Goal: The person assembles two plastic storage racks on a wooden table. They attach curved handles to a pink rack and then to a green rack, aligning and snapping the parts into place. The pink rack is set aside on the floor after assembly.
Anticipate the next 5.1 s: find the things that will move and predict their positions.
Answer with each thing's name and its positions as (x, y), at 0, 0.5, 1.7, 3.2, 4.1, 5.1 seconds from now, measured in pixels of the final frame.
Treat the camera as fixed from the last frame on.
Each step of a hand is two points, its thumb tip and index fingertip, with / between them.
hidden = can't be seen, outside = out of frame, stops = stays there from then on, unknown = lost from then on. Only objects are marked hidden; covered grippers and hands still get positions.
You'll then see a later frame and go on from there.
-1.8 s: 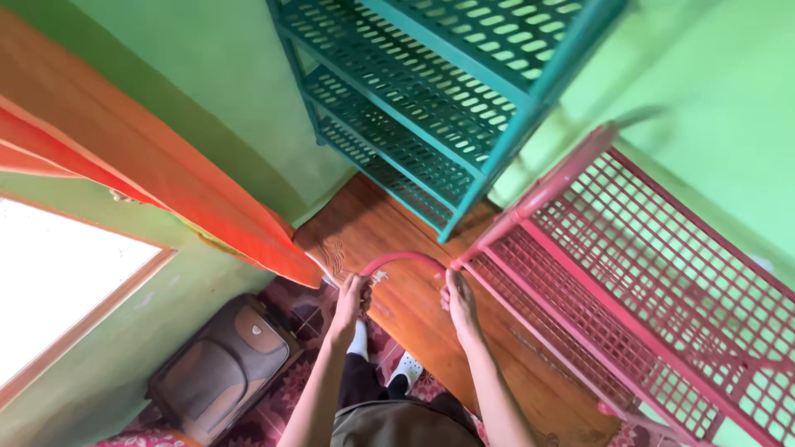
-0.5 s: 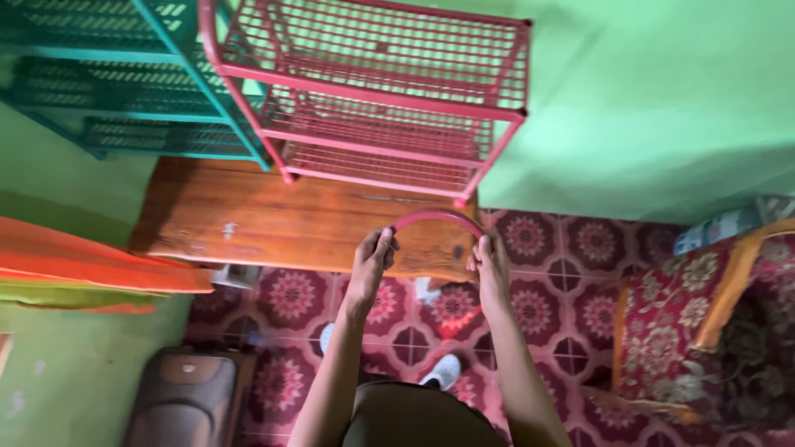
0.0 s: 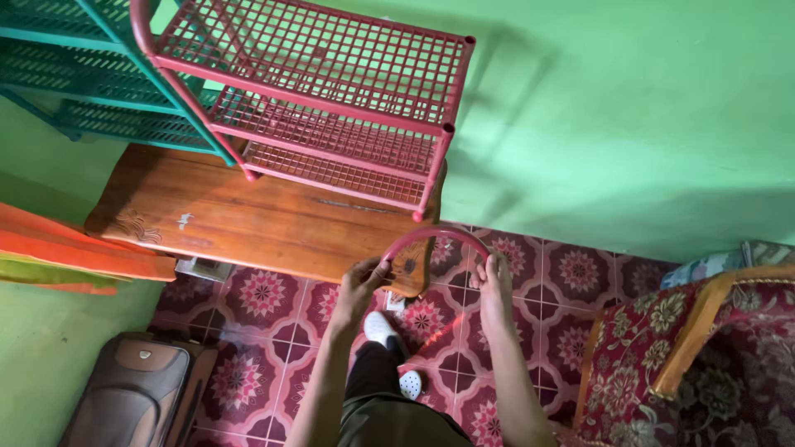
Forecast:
pink curved handle: (439, 231) (478, 158) (456, 42) (469, 56) (473, 49) (479, 51)
left hand: (384, 265)/(391, 263) (432, 207)/(429, 195) (483, 91)/(458, 82) (486, 101)/(464, 93) (492, 82)/(471, 72) (497, 73)/(478, 70)
right hand: (493, 254)/(484, 257) (539, 170)/(525, 165) (497, 2)/outside (497, 5)/outside outside outside

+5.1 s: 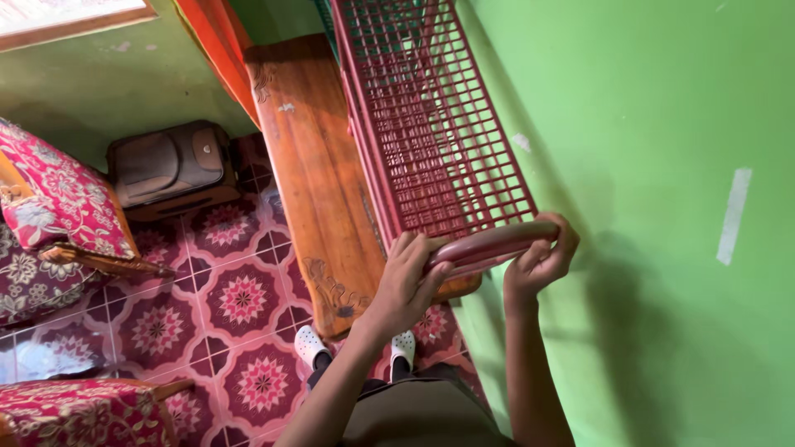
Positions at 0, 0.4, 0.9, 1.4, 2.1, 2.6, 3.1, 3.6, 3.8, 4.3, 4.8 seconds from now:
pink curved handle: (494, 241) (509, 236) (509, 236) (509, 236) (509, 236) (500, 228) (499, 234) (512, 232) (511, 241) (481, 282) (437, 344)
pink plastic rack: (429, 137) (429, 137) (429, 137) (429, 137) (429, 137) (437, 105) (434, 108) (433, 107) (431, 114) (415, 135) (405, 168)
left hand: (450, 264)/(447, 245) (321, 256)/(336, 251) (211, 230)/(211, 251) (270, 179)/(272, 184) (350, 133)/(349, 124) (383, 102)/(387, 92) (380, 105)/(383, 100) (373, 113)/(375, 110) (370, 117)/(369, 118) (364, 127)/(366, 127) (368, 141)/(367, 143)
right hand: (548, 236)/(546, 214) (484, 275)/(503, 266) (366, 286)/(365, 295) (345, 225)/(345, 233) (390, 217)/(394, 221) (418, 241)/(420, 246) (413, 241)/(428, 256) (412, 248)/(427, 257) (408, 254)/(418, 264) (390, 268)/(405, 281) (361, 293)/(371, 309)

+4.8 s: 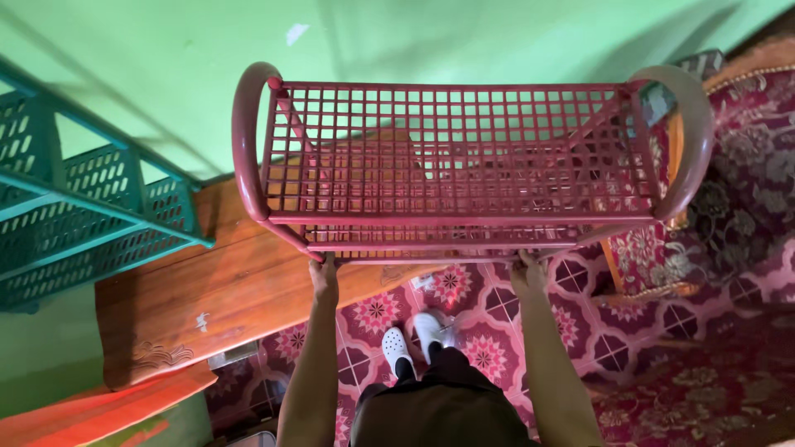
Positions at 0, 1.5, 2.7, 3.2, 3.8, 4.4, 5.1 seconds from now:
pink curved handle: (697, 124) outside outside outside (569, 13) (553, 113) (553, 113)
pink plastic rack: (460, 168) (547, 160) (452, 114) (430, 119) (416, 136) (410, 128) (499, 146)
left hand: (331, 244)/(333, 246) (429, 251)/(430, 260) (389, 205)/(393, 214) (393, 215)/(396, 221) (375, 228)/(369, 231) (367, 225)/(361, 229) (469, 189)/(467, 195)
right hand: (519, 245)/(535, 235) (615, 229)/(621, 216) (526, 146)/(532, 137) (513, 141)/(516, 134) (497, 151)/(499, 145) (493, 152)/(496, 155) (534, 161)/(533, 163)

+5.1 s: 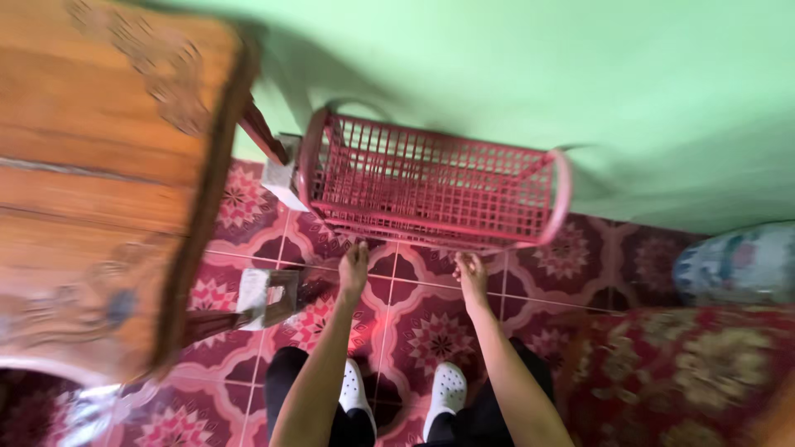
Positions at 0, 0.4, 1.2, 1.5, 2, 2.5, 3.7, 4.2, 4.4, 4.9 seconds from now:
left hand: (365, 239)/(366, 244) (431, 288)/(430, 279) (192, 374)/(198, 375) (127, 356)/(135, 358) (9, 250)/(26, 244) outside outside outside outside outside
right hand: (457, 251)/(457, 253) (499, 279)/(495, 274) (268, 328)/(276, 331) (175, 307)/(187, 306) (43, 193)/(56, 195) outside/(18, 83) (40, 48)/(65, 61) (69, 71)/(88, 77) (89, 82)/(102, 89) (113, 106)/(129, 112)

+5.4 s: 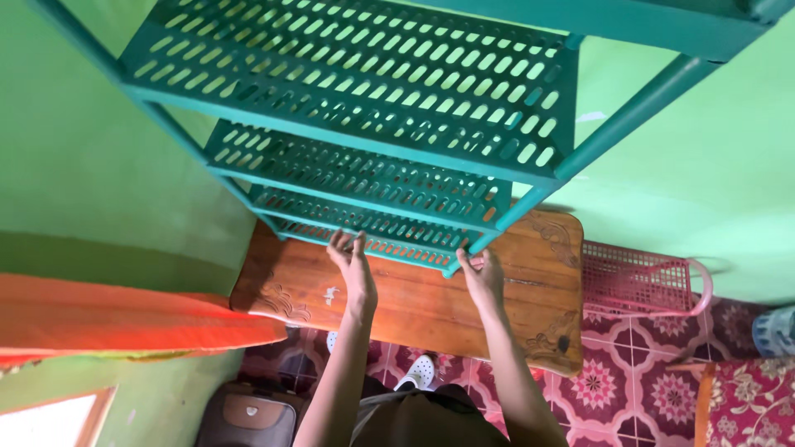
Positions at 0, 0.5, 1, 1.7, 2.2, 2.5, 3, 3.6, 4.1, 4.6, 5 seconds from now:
green plastic rack: (366, 130) (375, 124) (371, 107) (409, 122) (462, 136) (492, 156) (470, 177) (484, 165) (456, 165) (422, 162) (389, 186)
left hand: (361, 236)/(341, 230) (355, 200)/(336, 179) (337, 187)/(315, 159) (364, 198)/(345, 166) (414, 241)/(403, 229) (437, 248)/(432, 237) (417, 261)/(416, 254) (402, 256)/(396, 266) (354, 255)/(347, 258) (317, 243)/(313, 245) (287, 246)/(285, 253)
right hand: (457, 251)/(466, 251) (478, 225)/(484, 223) (469, 224)/(475, 219) (428, 225)/(420, 183) (471, 242)/(471, 199) (500, 249)/(501, 209) (493, 261)/(498, 233) (469, 266)/(472, 257) (419, 262)/(424, 262) (375, 249)/(381, 251) (332, 256)/(346, 259)

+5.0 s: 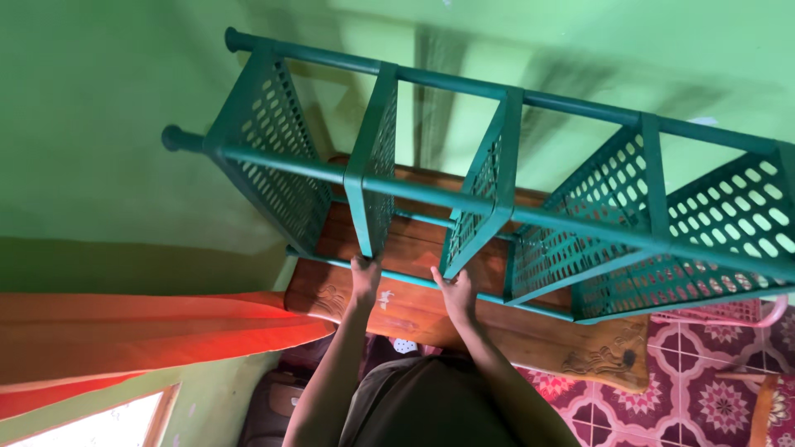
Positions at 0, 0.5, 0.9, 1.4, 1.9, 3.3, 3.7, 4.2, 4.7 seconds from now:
green plastic rack: (484, 199) (475, 201) (497, 195) (507, 199) (448, 179) (527, 228) (571, 270) stops
left hand: (382, 248)/(379, 255) (377, 245)/(364, 234) (463, 283)/(433, 249) (486, 271)/(477, 270) (440, 256)/(431, 256) (655, 330)/(647, 308) (699, 328)/(695, 317) (701, 323)/(699, 311) (700, 322)/(695, 309)
right hand: (434, 268)/(446, 273) (423, 271)/(443, 258) (499, 287)/(493, 290) (552, 294)/(558, 295) (501, 281)/(511, 292) (739, 369)/(775, 362) (751, 352)/(773, 333) (744, 347)/(770, 335) (745, 344)/(778, 332)

